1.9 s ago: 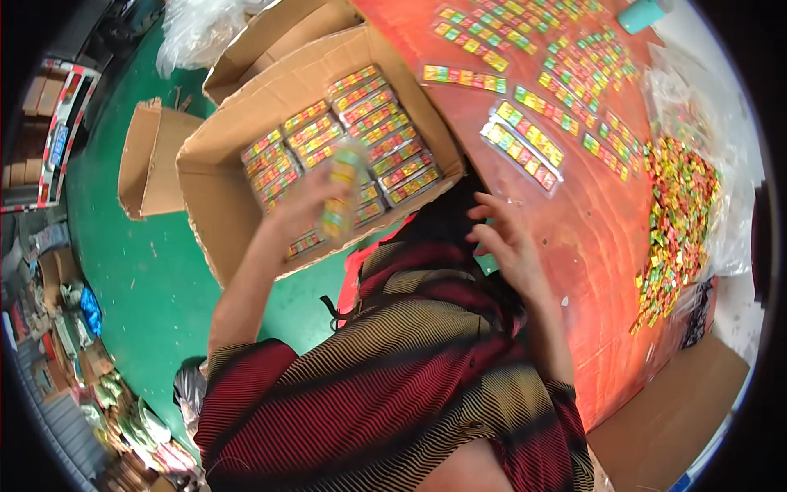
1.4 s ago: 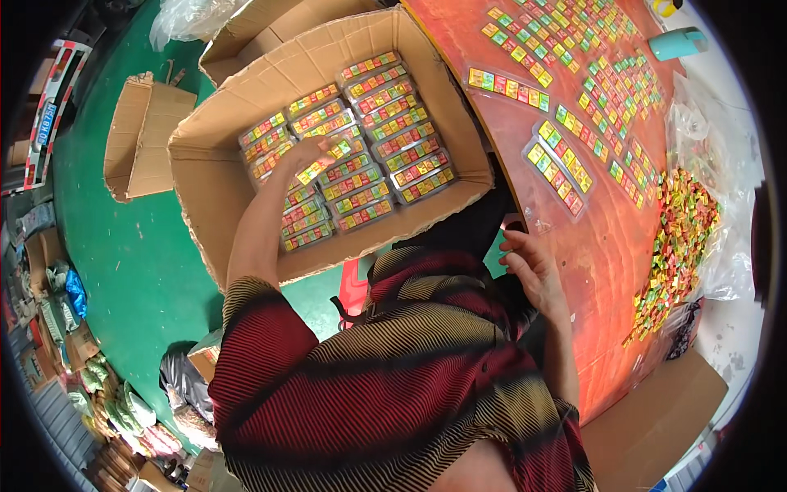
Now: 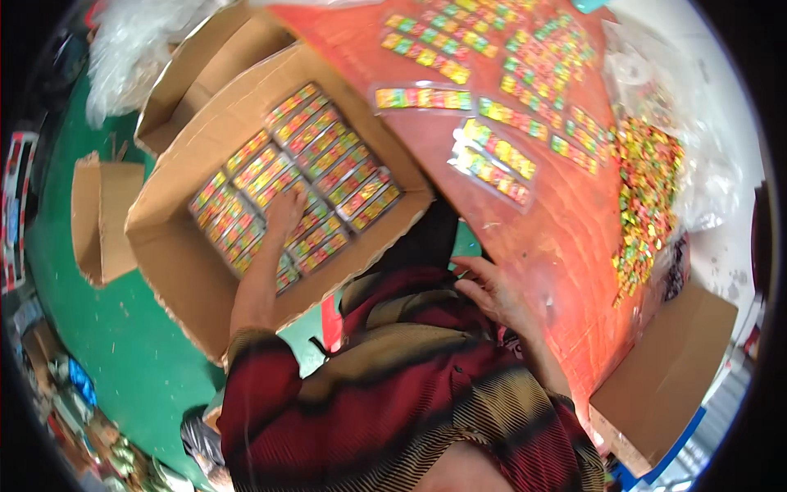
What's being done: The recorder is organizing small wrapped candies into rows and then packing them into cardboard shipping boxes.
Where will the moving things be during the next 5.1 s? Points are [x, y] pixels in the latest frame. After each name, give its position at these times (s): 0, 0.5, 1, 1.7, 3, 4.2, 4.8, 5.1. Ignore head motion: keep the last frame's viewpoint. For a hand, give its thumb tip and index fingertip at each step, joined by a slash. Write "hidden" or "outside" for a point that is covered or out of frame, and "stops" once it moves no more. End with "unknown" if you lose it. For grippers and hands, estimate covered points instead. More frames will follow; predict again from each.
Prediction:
clear candy tray: [423, 98] [423, 98] [423, 98] [423, 98] [405, 98] [504, 220] [510, 225] [522, 196]
clear candy tray: [494, 177] [494, 177] [494, 177] [517, 225] [506, 221] [506, 221] [512, 230] hidden
clear candy tray: [499, 149] [499, 149] [499, 149] [530, 199] [560, 212] stops
clear candy tray: [574, 154] [574, 154] [563, 152] [574, 196] [583, 202] stops
left hand: [308, 196]/[298, 195] [282, 191]/[271, 183] [468, 180]/[474, 136] [502, 232]/[504, 185] [359, 99]/[340, 78] [464, 186]/[458, 181] [471, 203]/[462, 178] [482, 165]/[475, 135]
right hand: [464, 286]/[459, 265] [525, 181]/[532, 163] [584, 167]/[588, 156] [566, 223]/[579, 208] [445, 101]/[439, 88] [526, 234]/[531, 218] [518, 243]/[531, 220] [527, 219]/[549, 200]

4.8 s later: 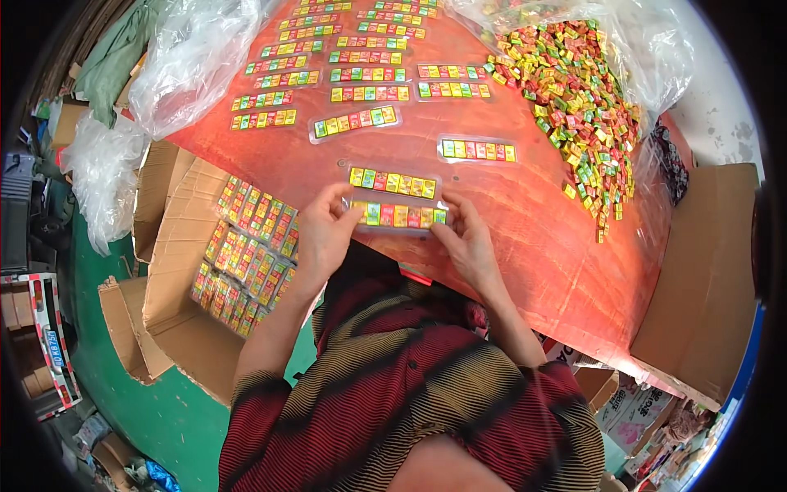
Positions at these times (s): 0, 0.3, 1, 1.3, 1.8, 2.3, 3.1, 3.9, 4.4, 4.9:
clear candy tray: [400, 215] [398, 183] [477, 148] [475, 148] [377, 108] [369, 119] [364, 141] [339, 189] [216, 256] [262, 263]
clear candy tray: [354, 122] [354, 122] [354, 122] [354, 122] [377, 116] [367, 127] hidden hidden hidden hidden
left hand: [364, 212]/[352, 194] [362, 173]/[346, 152] [446, 146]/[429, 126] [460, 154]/[434, 126] [357, 117]/[333, 106] [344, 123]/[316, 111] [377, 148]/[315, 140] [354, 167]/[357, 165] [222, 247]/[226, 234] [276, 269]/[267, 249]
right hand: [435, 227]/[444, 198] [435, 199]/[452, 168] [504, 159]/[516, 138] [503, 156]/[513, 140] [407, 113]/[416, 96] [396, 123]/[407, 113] [397, 161]/[397, 137] [337, 215]/[354, 164] [312, 240]/[302, 196] [371, 266]/[355, 239]

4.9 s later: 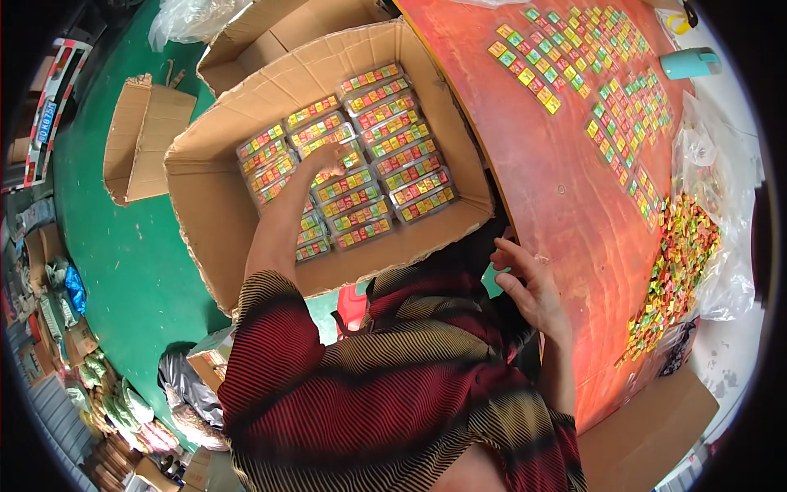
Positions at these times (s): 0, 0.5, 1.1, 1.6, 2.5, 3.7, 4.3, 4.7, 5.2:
clear candy tray: [642, 204] [642, 204] [642, 204] [615, 201] [575, 295] [596, 289] [590, 225] [575, 210] [589, 185]
clear candy tray: [651, 192] [651, 192] [651, 192] [626, 185] [594, 282] [594, 292] hidden hidden hidden
clear candy tray: [607, 153] [607, 153] [607, 153] [607, 153] [576, 202] [565, 201] [575, 221] [563, 208] hidden
clear candy tray: [610, 131] [610, 131] [610, 131] [610, 131] [590, 184] [590, 186] [590, 186] [590, 186] [583, 189]
clear candy tray: [615, 114] [615, 114] [615, 114] [615, 114] [605, 172] stops
left hand: [345, 177]/[347, 150] [350, 173]/[347, 163] [341, 158]/[334, 147] [363, 109]/[363, 100] [592, 219]/[609, 187] [590, 265]/[597, 251] [575, 203]/[581, 179] [558, 194]/[557, 160] [576, 164]/[570, 132]
right hand: [500, 278]/[501, 242] [498, 282]/[499, 248] [581, 233]/[586, 212] [620, 191]/[635, 180] [598, 289]/[612, 280] [602, 305]/[608, 302] [598, 248]/[598, 239] [584, 227]/[597, 218] [594, 205]/[608, 197]

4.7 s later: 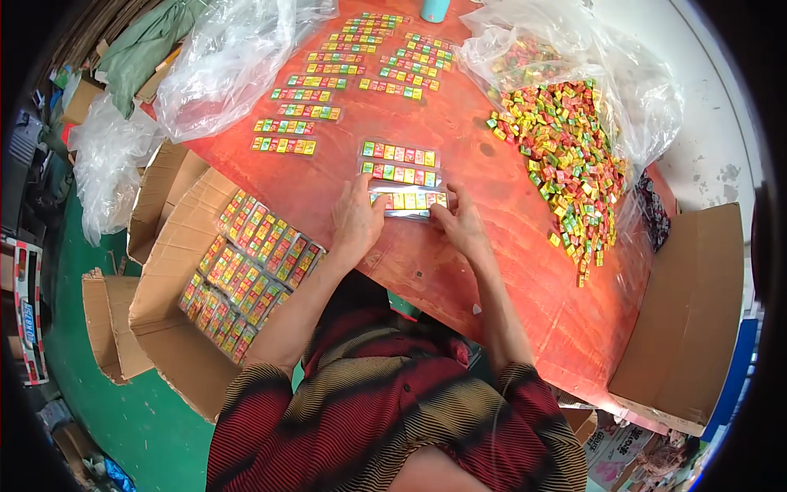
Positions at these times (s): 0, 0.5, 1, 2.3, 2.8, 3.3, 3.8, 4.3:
clear candy tray: [408, 200] [408, 173] [409, 168] [377, 180] [250, 234] [235, 272] [248, 275] [246, 279]
left hand: [385, 200]/[365, 178] [383, 167]/[364, 149] [388, 163]/[361, 145] [384, 152]/[389, 155] [249, 217]/[261, 206] [247, 282]/[238, 266] [262, 280]/[256, 272] [258, 269]/[254, 270]
right hand: [438, 206]/[451, 188] [435, 182]/[448, 165] [436, 175]/[444, 164] [370, 198]/[398, 152] [305, 220]/[315, 174] [363, 235]/[352, 217] [374, 231]/[366, 219] [376, 227]/[367, 217]

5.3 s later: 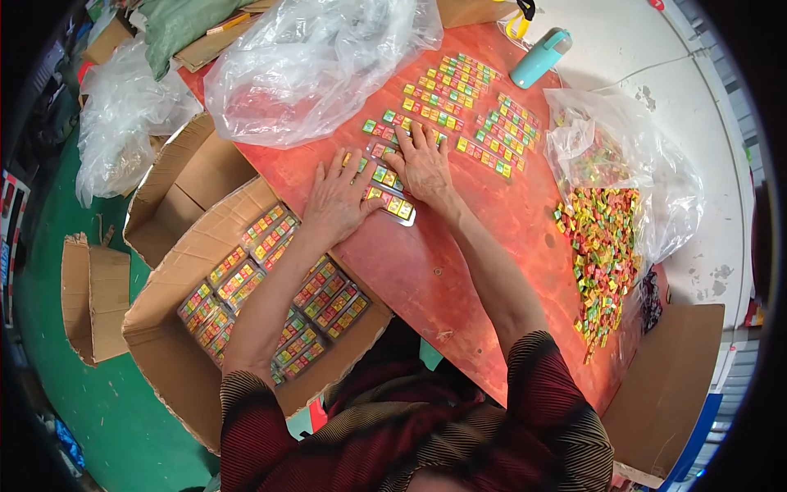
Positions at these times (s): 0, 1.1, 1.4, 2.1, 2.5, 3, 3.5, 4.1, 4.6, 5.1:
clear candy tray: [379, 199] [461, 320] [461, 325] [470, 302] [486, 276] [488, 266] [486, 248] [499, 221] [486, 228] [484, 250]
clear candy tray: [375, 173] [467, 293] [467, 293] [471, 308] hidden hidden hidden hidden hidden hidden
clear candy tray: [403, 160] [491, 277] [491, 277] [491, 277] [486, 283] hidden hidden hidden hidden hidden
clear candy tray: [396, 135] [495, 253] [495, 253] [495, 253] [495, 253] [495, 253] [492, 259] hidden hidden hidden
clear candy tray: [414, 128] [508, 238] [508, 238] [508, 238] [508, 238] [508, 238] [508, 238] [507, 234] hidden hidden
left hand: [384, 205]/[373, 165] [429, 317]/[420, 304] [421, 309]/[413, 301] [439, 290]/[430, 273] [464, 263]/[454, 245] [462, 254]/[452, 231] [461, 233]/[445, 206] [478, 210]/[455, 185] [488, 214]/[449, 185] [496, 226]/[491, 221]
right hand: [388, 159]/[404, 128] [480, 329]/[495, 315] [488, 324]/[494, 310] [491, 309]/[503, 293] [508, 289]/[521, 273] [507, 283]/[516, 263] [502, 261]/[511, 248] [523, 234]/[535, 211] [492, 250]/[491, 217] [483, 263]/[501, 227]

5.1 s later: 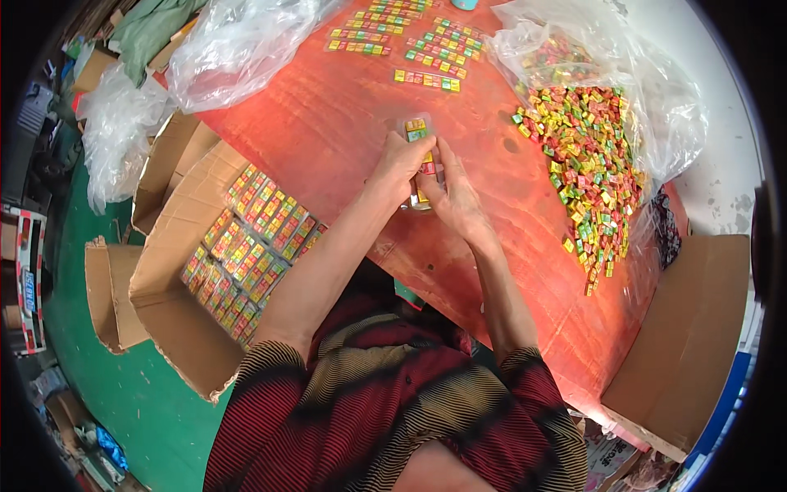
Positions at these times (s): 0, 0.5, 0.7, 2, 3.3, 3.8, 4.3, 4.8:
clear candy tray: [421, 162] [387, 190] [323, 229] [244, 248] [245, 251] hidden hidden hidden
clear candy tray: [427, 80] [427, 80] [427, 80] [427, 80] [427, 80] [427, 80] [433, 98] [425, 155]
clear candy tray: [435, 63] [435, 63] [435, 63] [435, 63] [435, 63] [435, 63] [437, 75] [428, 126]
clear candy tray: [435, 50] [435, 50] [435, 50] [435, 50] [435, 50] [435, 50] [436, 58] [425, 104]
group of candy trays: [456, 34] [456, 34] [456, 34] [456, 34] [456, 34] [456, 34] [457, 44] [444, 80]
left hand: [436, 139]/[433, 136] [397, 174]/[401, 164] [329, 217]/[336, 208] [254, 252]/[249, 239] [250, 246]/[242, 242] [241, 192]/[236, 178] [448, 87]/[439, 54] [439, 150]/[430, 111]
right hand: [420, 175]/[443, 139] [374, 218]/[407, 166] [325, 254]/[347, 194] [363, 289]/[354, 267] [352, 300]/[343, 279] [436, 92]/[440, 73] [449, 42]/[461, 28] [438, 84]/[451, 64]

